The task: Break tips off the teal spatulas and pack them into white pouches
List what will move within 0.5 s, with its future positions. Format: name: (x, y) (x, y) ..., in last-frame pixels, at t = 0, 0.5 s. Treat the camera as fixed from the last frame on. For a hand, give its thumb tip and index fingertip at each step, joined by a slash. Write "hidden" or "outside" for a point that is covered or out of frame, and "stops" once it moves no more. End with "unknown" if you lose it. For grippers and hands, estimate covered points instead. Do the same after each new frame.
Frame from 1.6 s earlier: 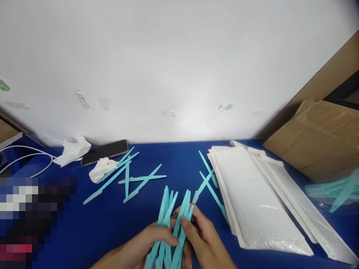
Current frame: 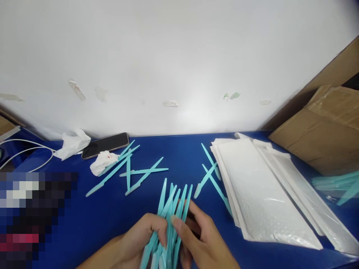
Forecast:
left hand: (169, 240)/(188, 246) (168, 241)/(185, 260)
right hand: (173, 216)/(171, 204) (168, 215)/(163, 214)

